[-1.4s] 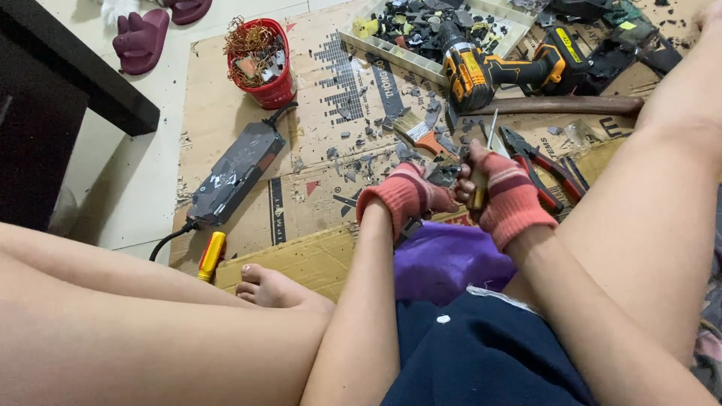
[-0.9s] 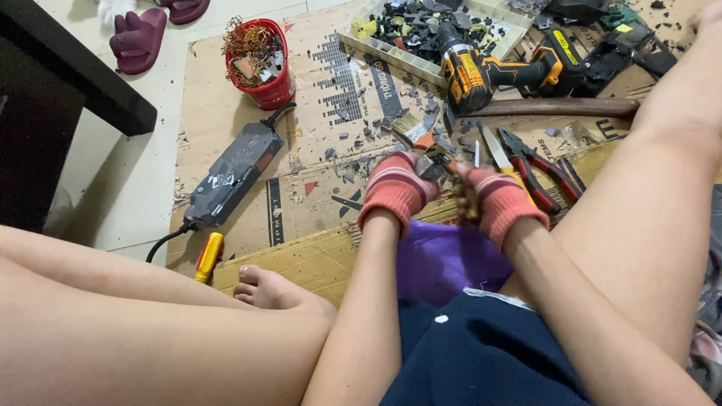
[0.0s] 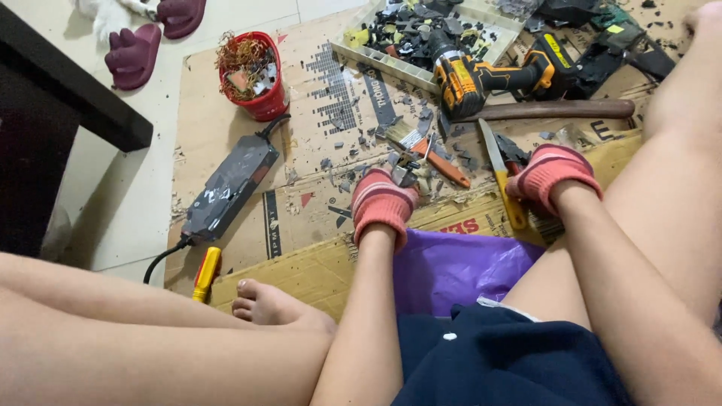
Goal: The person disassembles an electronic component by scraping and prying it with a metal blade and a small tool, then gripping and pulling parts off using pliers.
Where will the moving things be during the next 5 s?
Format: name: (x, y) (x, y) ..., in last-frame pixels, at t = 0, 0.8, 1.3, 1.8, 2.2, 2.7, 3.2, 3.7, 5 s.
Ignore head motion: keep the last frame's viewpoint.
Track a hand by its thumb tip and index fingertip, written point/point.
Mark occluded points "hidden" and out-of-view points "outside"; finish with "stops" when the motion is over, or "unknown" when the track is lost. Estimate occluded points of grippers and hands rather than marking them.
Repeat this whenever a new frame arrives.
small electronic component: (404, 171) (349, 161) (367, 161) (382, 151) (380, 225) (390, 226) (386, 226) (374, 231) (340, 167)
red-handled pliers: (517, 161) (407, 187) (402, 179) (421, 174) (442, 187) (429, 188) (453, 149) (444, 170) (395, 149)
left hand: (415, 198)/(413, 195) (394, 194)/(394, 192) (398, 197)/(399, 195) (402, 189)/(402, 186) (383, 195)/(384, 191) (394, 198)/(395, 194) (399, 186)/(400, 182) (382, 184)/(385, 181) (370, 168)/(358, 178)
right hand: (503, 158)/(514, 169) (414, 210)/(400, 200) (418, 218)/(407, 191) (426, 214)/(419, 202) (451, 232)/(441, 221) (437, 242)/(433, 230) (460, 186)/(462, 153) (462, 207)/(453, 176) (416, 177)/(418, 178)

